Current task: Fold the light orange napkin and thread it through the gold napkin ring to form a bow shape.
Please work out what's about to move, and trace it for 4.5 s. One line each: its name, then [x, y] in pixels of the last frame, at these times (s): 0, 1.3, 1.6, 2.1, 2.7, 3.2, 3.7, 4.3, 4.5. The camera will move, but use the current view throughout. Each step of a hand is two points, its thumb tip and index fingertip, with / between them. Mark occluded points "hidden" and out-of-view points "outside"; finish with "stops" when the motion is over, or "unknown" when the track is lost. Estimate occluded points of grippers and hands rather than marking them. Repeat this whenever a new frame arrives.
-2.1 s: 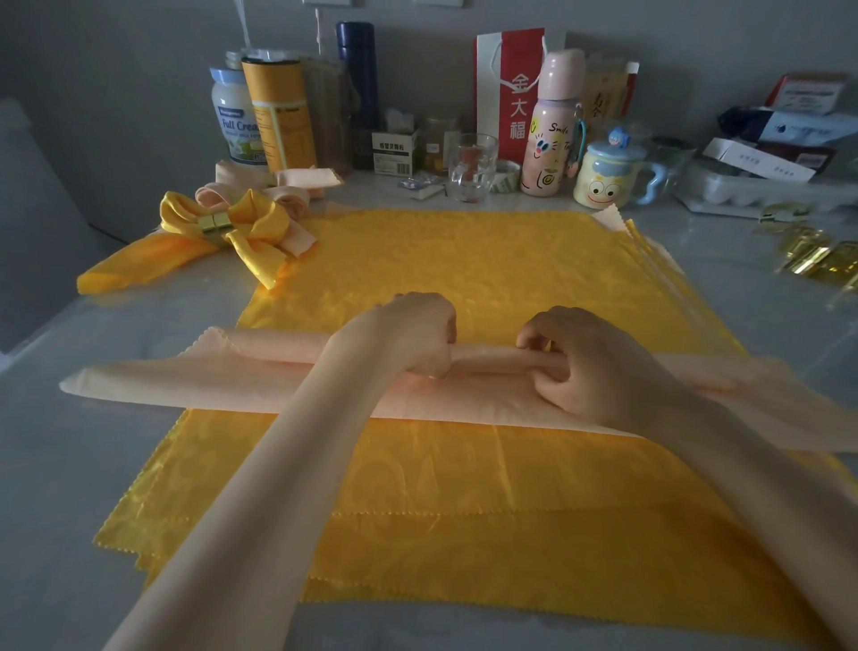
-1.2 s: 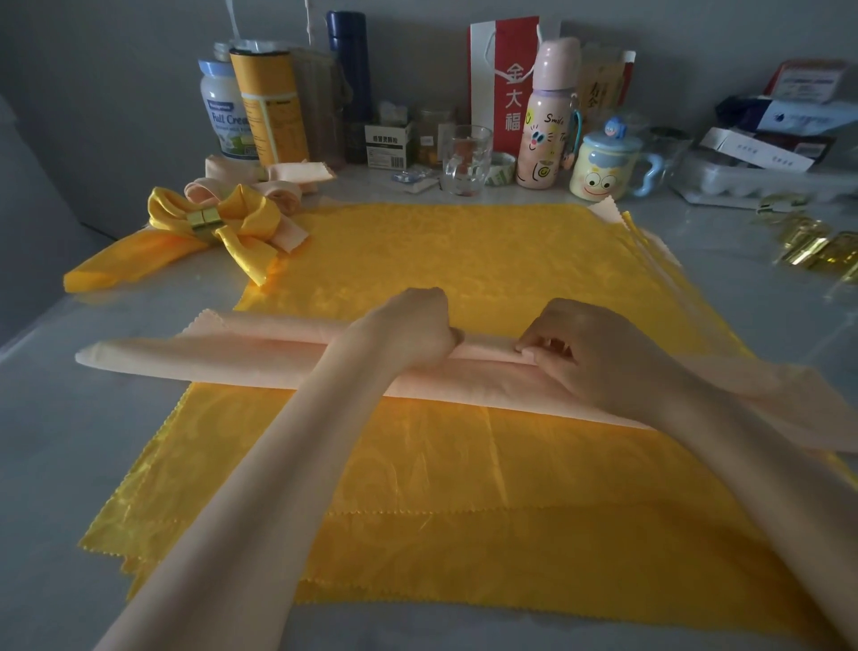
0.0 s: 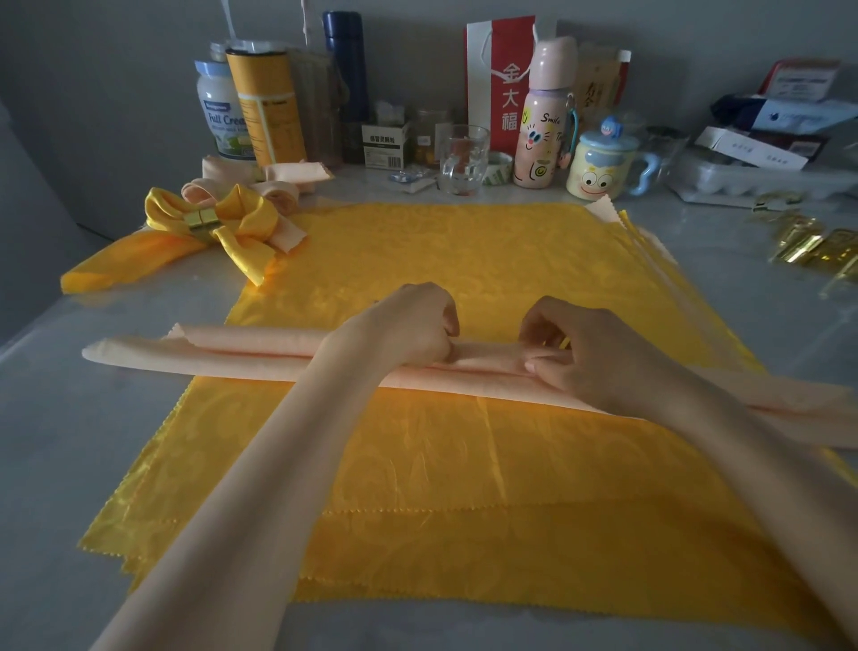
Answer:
light orange napkin: [485, 368] [481, 397] [489, 407] [503, 377] [525, 375] [427, 375] [468, 385] [499, 406] [481, 381]
left hand: [453, 345]/[460, 328] [470, 392]/[441, 380] [471, 395]/[452, 393] [425, 364]/[412, 361] [520, 356]/[508, 361] [558, 365]/[534, 367] [548, 365]/[550, 387] [534, 363]/[522, 383] [468, 364]/[466, 357]
right hand: [522, 356]/[513, 343] [493, 386]/[495, 380] [514, 408]/[517, 406] [622, 403]/[662, 402] [648, 364]/[617, 372] [638, 391]/[625, 377] [509, 403]/[499, 421] [527, 375]/[519, 378] [530, 380]/[509, 378]

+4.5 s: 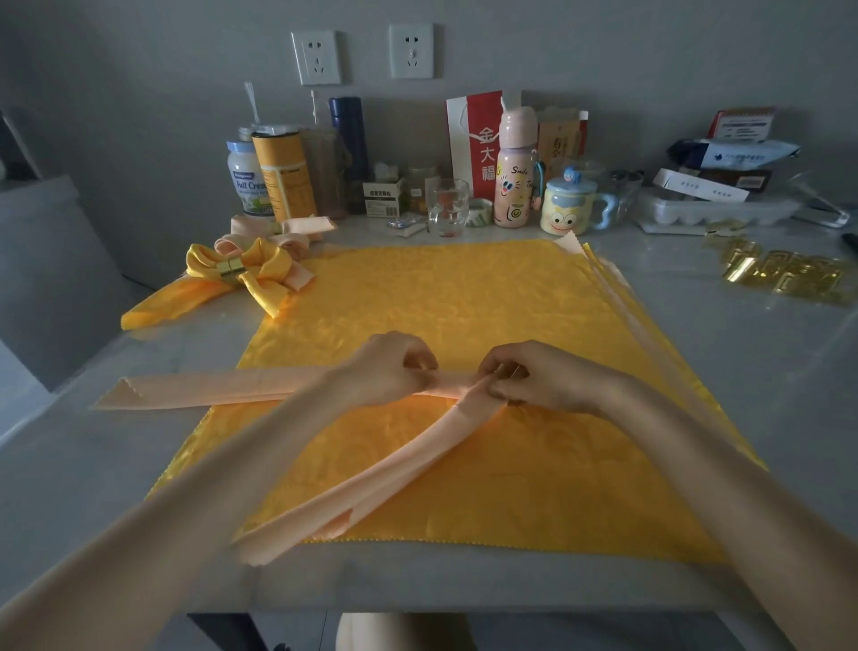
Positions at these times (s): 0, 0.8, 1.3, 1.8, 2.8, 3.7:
light orange napkin: [449, 385] [421, 359] [401, 344] [382, 345] [407, 406] [395, 395]
left hand: [437, 372]/[439, 368] [430, 342]/[405, 345] [372, 358]/[336, 362] [328, 367]/[315, 378] [356, 355]/[359, 379] [440, 357]/[434, 360]
right hand: [486, 382]/[471, 382] [448, 369]/[438, 373] [441, 362]/[426, 339] [436, 367]/[426, 370] [401, 371]/[429, 400] [407, 385]/[423, 388]

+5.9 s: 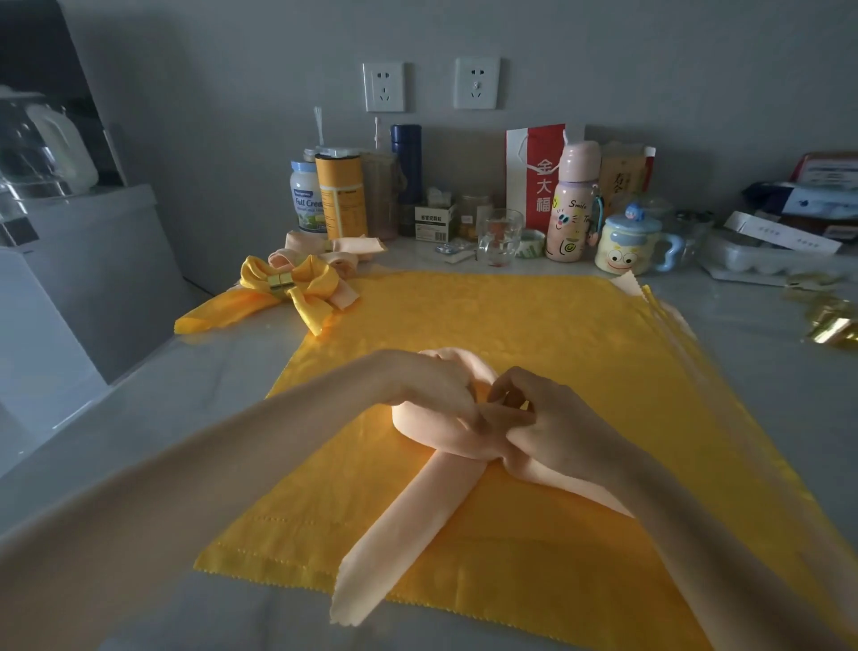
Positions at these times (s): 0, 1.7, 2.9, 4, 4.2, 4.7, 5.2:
light orange napkin: [449, 436] [500, 386] [445, 372] [439, 367] [441, 369] [529, 389] [520, 405]
gold napkin ring: hidden [675, 329] [610, 379] [545, 387] [541, 387] [505, 372] [512, 382]
left hand: [494, 424]/[470, 422] [481, 377]/[518, 327] [531, 391]/[540, 383] [560, 401]/[553, 345] [554, 404]/[548, 355] [513, 385]/[518, 336] [508, 398]/[519, 353]
right hand: [500, 412]/[483, 403] [668, 341]/[689, 351] [622, 392]/[596, 400] [541, 392]/[529, 393] [542, 388]/[536, 399] [576, 417]/[582, 431] [519, 386]/[497, 394]

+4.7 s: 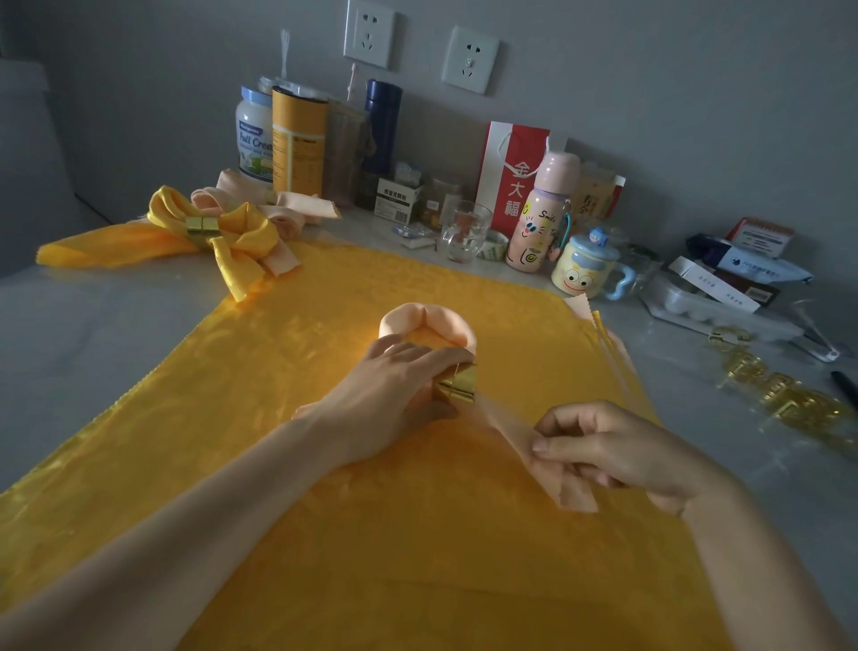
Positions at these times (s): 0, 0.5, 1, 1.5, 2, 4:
light orange napkin: [480, 407] [465, 422] [405, 389] [419, 396] [419, 436] [463, 362]
gold napkin ring: [456, 384] [461, 396] [443, 406] [482, 389] [463, 413] [494, 360]
left hand: [463, 400]/[477, 346] [454, 412]/[473, 363] [490, 341]/[474, 294] [463, 360]/[440, 361] [428, 389]/[443, 401] [443, 389]/[457, 375]
right hand: [525, 446]/[529, 462] [468, 401]/[443, 407] [438, 413]/[472, 437] [481, 395]/[500, 431] [462, 415]/[482, 443] [537, 368]/[509, 354]

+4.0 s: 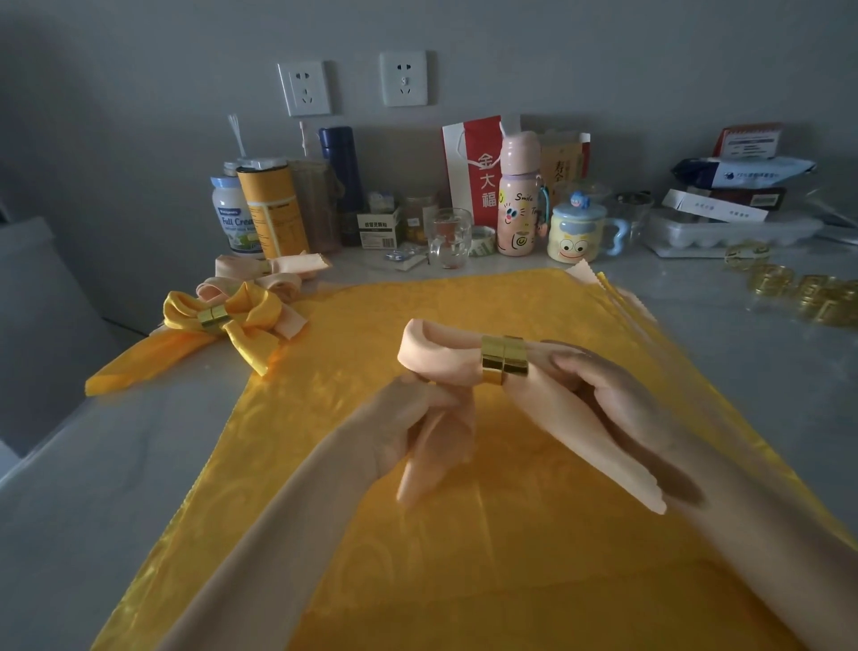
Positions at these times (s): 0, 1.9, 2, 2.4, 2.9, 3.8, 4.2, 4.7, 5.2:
light orange napkin: [476, 369] [529, 419] [521, 412] [508, 379] [488, 388] [512, 375] [511, 377] [492, 362] [52, 433]
gold napkin ring: [504, 358] hidden [497, 404] [495, 375] [514, 376] [494, 365] [502, 366] [478, 363] [201, 404]
right hand: [547, 354]/[518, 348] [536, 374]/[552, 313] [538, 353]/[558, 315] [522, 391]/[510, 401] [540, 403]/[526, 392] [552, 383]/[540, 383] [536, 386]/[509, 367] [496, 368]/[498, 373] [208, 413]/[225, 404]

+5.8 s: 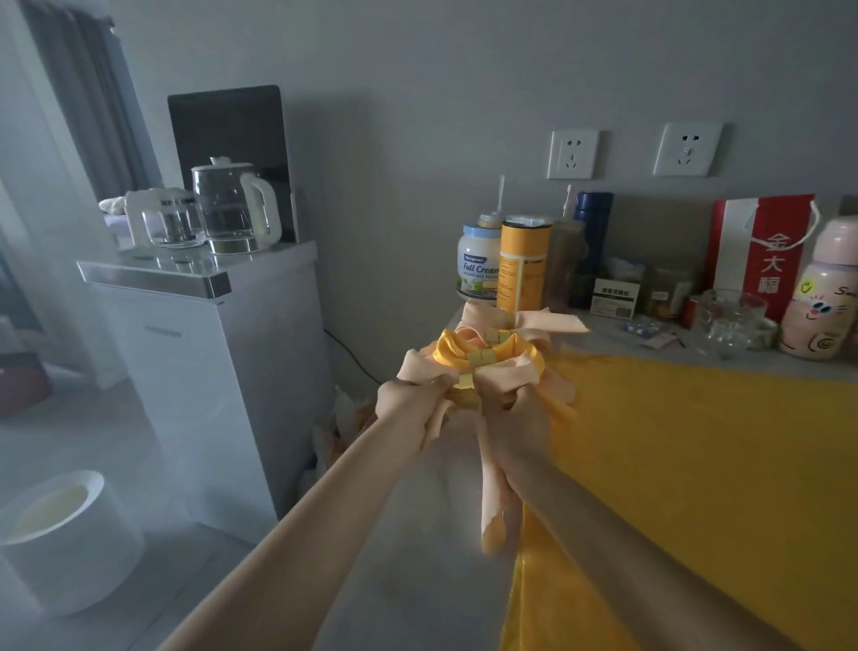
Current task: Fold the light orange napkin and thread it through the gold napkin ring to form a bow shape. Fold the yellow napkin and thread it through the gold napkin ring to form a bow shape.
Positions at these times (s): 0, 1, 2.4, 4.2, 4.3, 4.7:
light orange napkin: [485, 385] [477, 399] [484, 412] stops
yellow patterned napkin: [711, 490] [711, 490] outside hidden outside [734, 603]
left hand: [452, 376]/[438, 391] [414, 423]/[423, 420] outside unknown
right hand: [484, 370]/[500, 371] [490, 431]/[485, 432] outside unknown

